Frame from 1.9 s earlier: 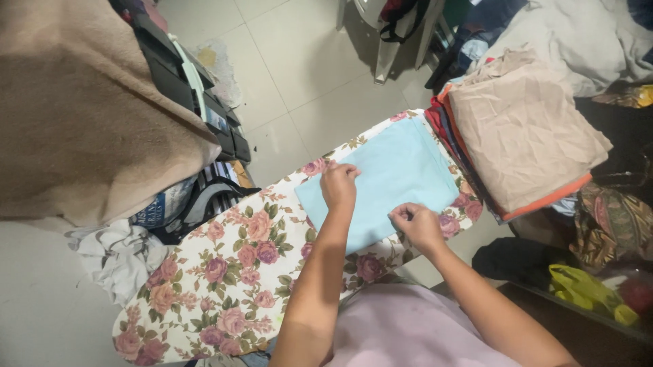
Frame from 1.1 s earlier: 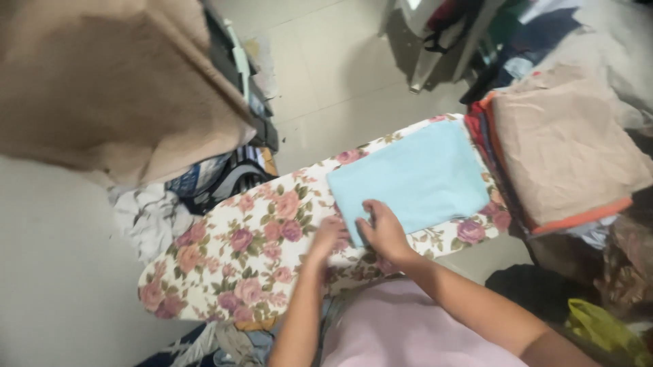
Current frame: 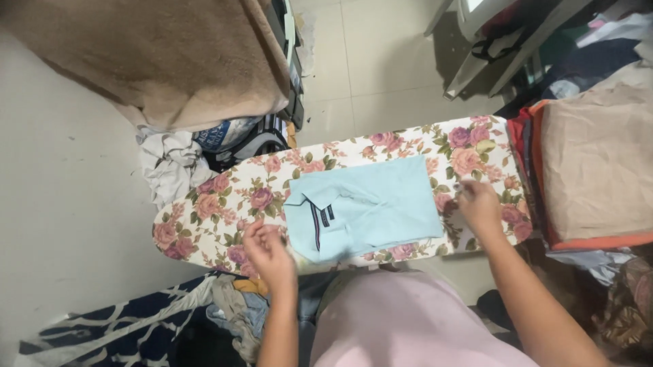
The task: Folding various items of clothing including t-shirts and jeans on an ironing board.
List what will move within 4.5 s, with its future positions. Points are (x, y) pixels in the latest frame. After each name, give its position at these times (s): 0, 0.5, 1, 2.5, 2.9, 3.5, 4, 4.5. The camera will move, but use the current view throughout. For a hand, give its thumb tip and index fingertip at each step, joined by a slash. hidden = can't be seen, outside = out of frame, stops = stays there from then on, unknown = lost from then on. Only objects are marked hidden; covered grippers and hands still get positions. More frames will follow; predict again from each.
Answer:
light blue polo shirt: (363, 209) (361, 210) (391, 197) (616, 159) hidden hidden hidden hidden
beige t-shirt: (231, 303) (231, 303) (231, 303) (231, 303) (231, 303) (231, 303) (239, 318) (254, 258)
left hand: (270, 229)/(263, 222) (321, 225)/(305, 211) (337, 202)/(329, 192) (546, 152)/(571, 125) (295, 222)/(277, 206) (265, 354)/(249, 361) (240, 358)/(233, 357) (189, 327)/(179, 311)
right hand: (456, 193)/(458, 182) (402, 191)/(414, 167) (452, 196)/(466, 171) (553, 173)/(591, 157) (347, 175)/(343, 151) (260, 315)/(238, 315) (262, 329)/(237, 330) (225, 270)/(207, 256)

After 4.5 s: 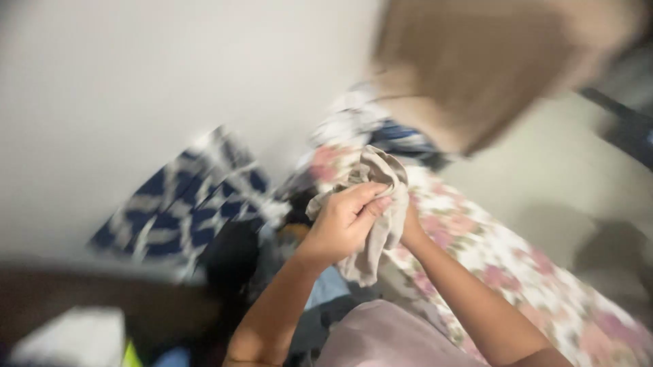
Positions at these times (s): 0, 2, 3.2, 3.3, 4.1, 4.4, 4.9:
beige t-shirt: (372, 214) (554, 260) (462, 296) (467, 288) (489, 280) (484, 286) (482, 289)
left hand: (382, 202)/(383, 188) (402, 180)/(423, 180) (430, 175)/(427, 177) (434, 170)/(430, 172) (361, 239)/(358, 232) (353, 242)/(350, 233) (355, 246)/(349, 236)
right hand: (370, 199)/(370, 179) outside (632, 323)/(631, 329) (649, 324)/(636, 325) outside outside outside

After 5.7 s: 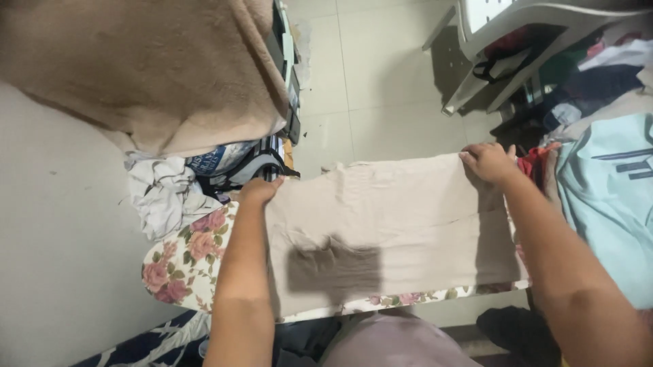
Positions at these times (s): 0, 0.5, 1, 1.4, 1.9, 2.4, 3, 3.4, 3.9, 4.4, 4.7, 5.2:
beige t-shirt: (390, 229) (385, 226) (380, 225) (372, 228) (381, 249) (382, 253) (386, 254) (387, 250) (386, 250) (388, 248) (384, 249) (389, 252)
left hand: (278, 175)/(259, 184) (275, 176)/(274, 164) (268, 172)/(267, 163) (247, 178)/(247, 174) (257, 256)/(257, 252) (247, 266)/(247, 261) (380, 301)/(386, 283) (329, 301)/(331, 289) (286, 238)/(266, 231) (253, 218)/(249, 226) (256, 226)/(251, 238) (293, 239)/(278, 223)
right hand: (461, 156)/(464, 150) (454, 169)/(436, 153) (452, 167)/(446, 148) (492, 166)/(489, 151) (510, 232)/(510, 227) (522, 243)/(517, 233) (425, 253)/(427, 231) (479, 245)/(497, 227) (479, 242)/(501, 225) (503, 223)/(515, 226) (497, 206)/(513, 215) (471, 213)/(476, 197)

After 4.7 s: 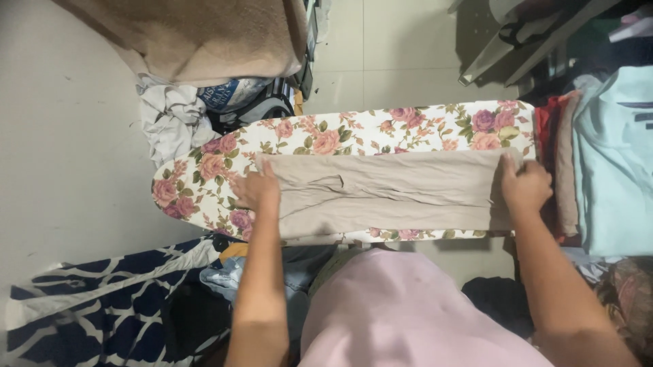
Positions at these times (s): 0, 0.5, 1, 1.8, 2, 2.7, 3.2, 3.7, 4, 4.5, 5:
beige t-shirt: (388, 194) (393, 194) (391, 199) (396, 198) (392, 198) (308, 198) (314, 195) (316, 196) (328, 178) (367, 185) (355, 187)
left hand: (263, 159)/(257, 172) (299, 174)/(285, 157) (355, 187)/(352, 165) (349, 188)/(342, 166) (324, 191)/(314, 169) (262, 196)/(267, 191) (283, 190)/(266, 171) (276, 177)/(264, 148) (276, 173)/(267, 158) (308, 232)/(310, 218) (320, 190)/(304, 171)
right hand: (509, 157)/(523, 167) (482, 156)/(489, 142) (456, 188)/(469, 163) (497, 181)/(526, 170) (494, 192)/(523, 175) (324, 208)/(323, 179) (338, 190)/(347, 162) (361, 180)/(376, 148) (378, 161)/(384, 160) (443, 210)/(432, 209) (401, 177)/(418, 155)

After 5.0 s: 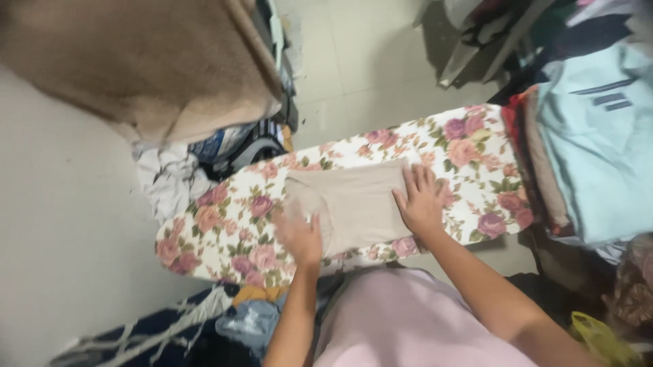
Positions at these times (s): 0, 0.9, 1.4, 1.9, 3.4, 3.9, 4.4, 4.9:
beige t-shirt: (352, 207) outside outside (652, 198) stops
mustard yellow shirt: (258, 295) hidden hidden hidden (246, 340) (235, 363) (332, 269) (434, 232)
left hand: (319, 216)/(301, 200) (636, 109)/(644, 61) (643, 162)/outside (476, 149)/(491, 119) outside (278, 332)/(261, 334) (206, 316)/(191, 309) (286, 219)/(287, 208)
right hand: (394, 191)/(407, 167) outside (651, 188)/outside (495, 168)/(507, 144) (261, 330)/(265, 324) (235, 348)/(234, 350) (478, 145)/(462, 141) (599, 138)/(569, 129)

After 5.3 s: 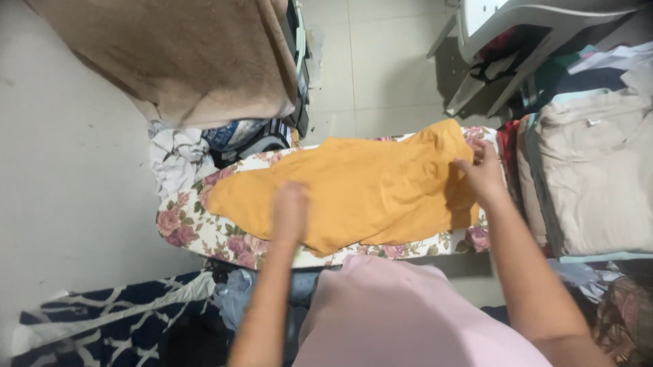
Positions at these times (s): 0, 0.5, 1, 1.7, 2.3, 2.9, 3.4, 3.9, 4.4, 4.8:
mustard yellow shirt: (357, 194) (354, 186) (345, 175) (286, 205) (382, 98) (373, 148) (366, 164) (370, 167) (372, 115) (375, 187)
left hand: (301, 198)/(302, 195) (291, 223)/(291, 214) (384, 186)/(371, 164) (158, 142)/(157, 157) (111, 129)/(119, 127) (231, 184)/(231, 190) (213, 166)/(223, 173) (230, 168)/(237, 168) (155, 158)/(168, 161) (239, 248)/(240, 248)
right hand: (454, 160)/(472, 142) (427, 210)/(426, 200) (384, 170)/(379, 173) (406, 186)/(400, 175) (596, 121)/(588, 109) (504, 104)/(497, 109) (507, 105)/(503, 106) (491, 127)/(484, 126) (595, 107)/(587, 110) (494, 182)/(509, 173)

